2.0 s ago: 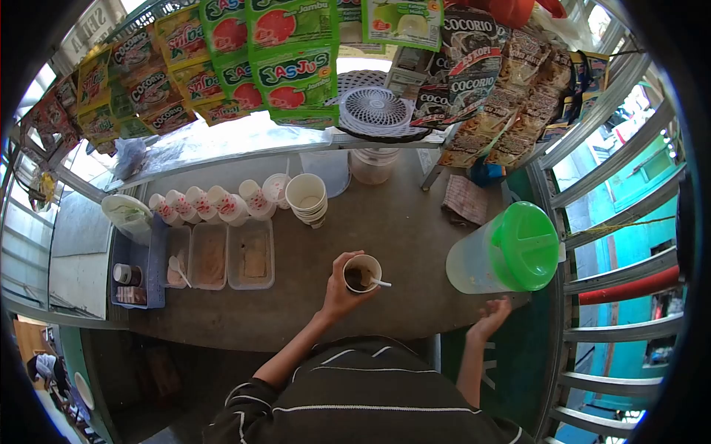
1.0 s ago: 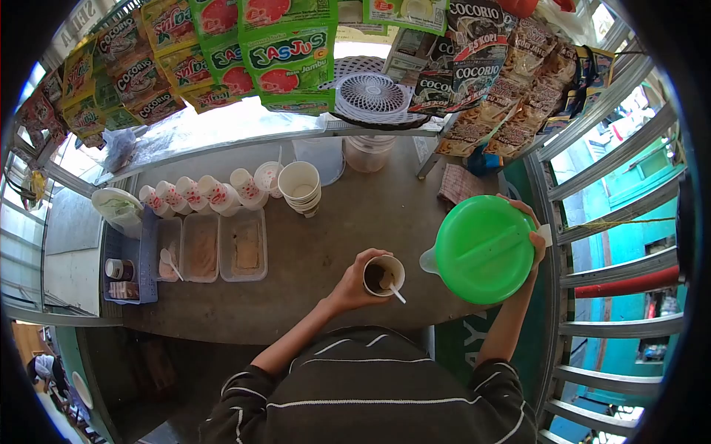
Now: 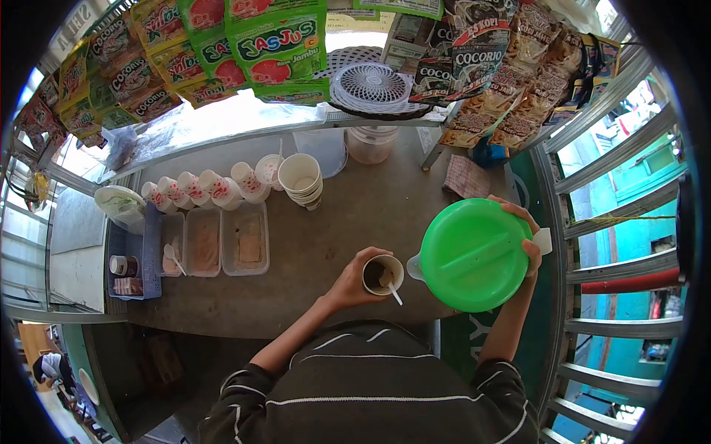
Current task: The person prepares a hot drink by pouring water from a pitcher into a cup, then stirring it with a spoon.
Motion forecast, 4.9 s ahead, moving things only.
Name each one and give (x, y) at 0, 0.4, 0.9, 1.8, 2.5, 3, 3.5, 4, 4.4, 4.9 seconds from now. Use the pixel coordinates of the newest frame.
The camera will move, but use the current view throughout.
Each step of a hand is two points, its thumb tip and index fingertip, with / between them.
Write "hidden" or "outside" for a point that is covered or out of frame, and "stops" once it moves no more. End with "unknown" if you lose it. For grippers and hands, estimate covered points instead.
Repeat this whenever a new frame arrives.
right hand: (526, 246)/(500, 203) (517, 248)/(492, 204) (519, 246)/(489, 206) (521, 245)/(491, 205) (520, 246)/(493, 204) (518, 245)/(489, 203) stops

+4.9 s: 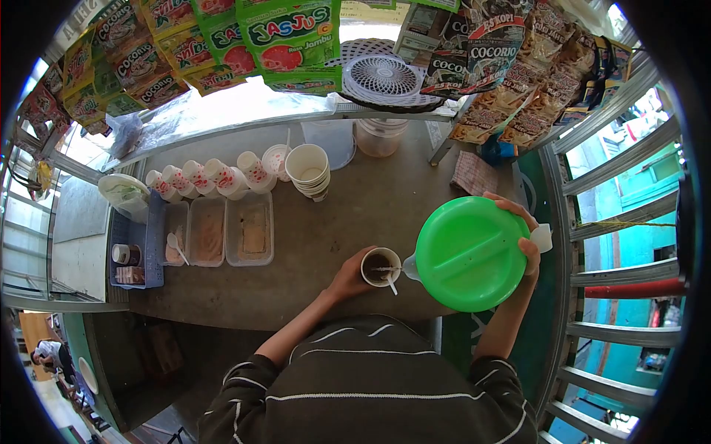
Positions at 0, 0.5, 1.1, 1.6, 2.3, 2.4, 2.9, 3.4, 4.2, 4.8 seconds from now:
white plastic spoon: (391, 283) (391, 283) (390, 285) (387, 285) (385, 286) (385, 286) (386, 285) (384, 285) (377, 282) (374, 280)

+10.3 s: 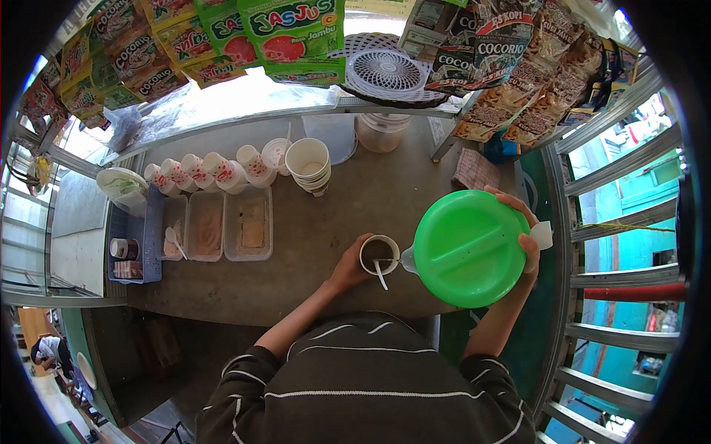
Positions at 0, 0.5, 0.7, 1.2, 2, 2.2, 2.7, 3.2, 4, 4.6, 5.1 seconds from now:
white paper cup: (380, 255) (380, 255) (379, 255) (379, 255) (389, 256) (403, 250) (422, 250) (366, 252) stops
white plastic spoon: (380, 274) (381, 274) (380, 274) (381, 275) (391, 278) (401, 271) (420, 271) (367, 272) (373, 255) (371, 269) (363, 258)
clear pitcher with green lid: (470, 249) (465, 252) (463, 252) (466, 249) (476, 250) (494, 245) (513, 238) stops
right hand: (526, 239)/(494, 194) (519, 243)/(487, 196) (518, 242)/(487, 196) (522, 240)/(491, 194) (533, 239)/(504, 195) (550, 237)/(525, 195) (572, 227)/(547, 189) (548, 239)/(571, 229) (379, 252)/(379, 252) (380, 271)/(378, 270) (374, 264)/(370, 260)

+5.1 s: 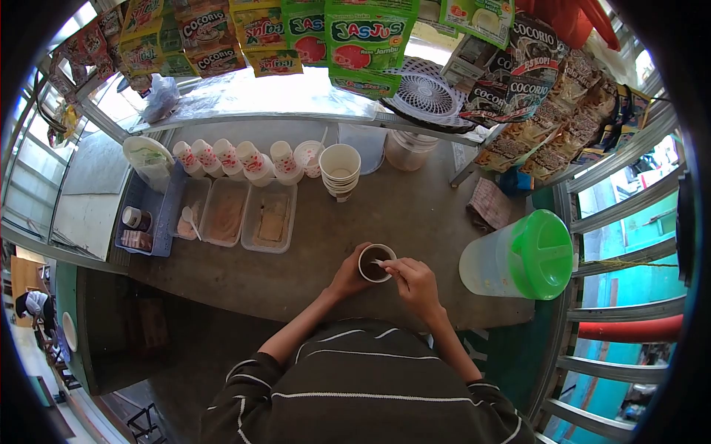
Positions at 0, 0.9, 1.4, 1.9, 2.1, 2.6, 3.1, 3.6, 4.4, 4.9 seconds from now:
right hand: (389, 269)/(386, 265) (393, 270)/(391, 269) (390, 269)/(388, 268) (395, 270)/(394, 271) (392, 269)/(389, 266) (406, 271)/(400, 274) (415, 268)/(409, 269) (408, 264)/(403, 266) (427, 258)/(416, 260) (397, 273)/(393, 272)

